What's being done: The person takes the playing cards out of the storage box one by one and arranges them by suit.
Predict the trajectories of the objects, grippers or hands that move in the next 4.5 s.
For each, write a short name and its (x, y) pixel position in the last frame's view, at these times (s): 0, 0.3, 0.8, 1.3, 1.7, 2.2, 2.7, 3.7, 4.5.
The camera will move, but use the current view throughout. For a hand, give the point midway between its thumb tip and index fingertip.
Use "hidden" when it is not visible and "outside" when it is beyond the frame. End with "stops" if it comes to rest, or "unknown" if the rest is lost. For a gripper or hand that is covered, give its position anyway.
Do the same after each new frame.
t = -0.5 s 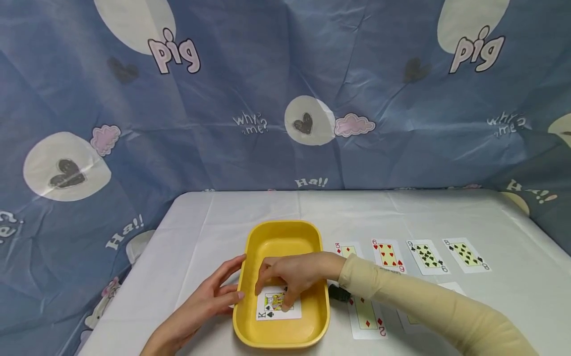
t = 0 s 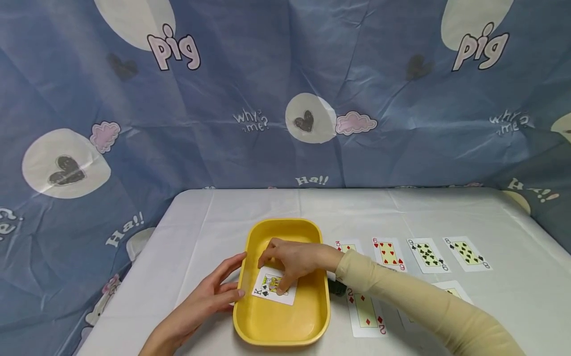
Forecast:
king of spades playing card: (275, 286) (276, 283) (275, 283) (281, 276) (290, 269) (318, 249) (360, 244) (461, 259) (506, 302)
right hand: (264, 281) (264, 277) (262, 268) (273, 258) (288, 252) (321, 233) (363, 228) (460, 241) (495, 284)

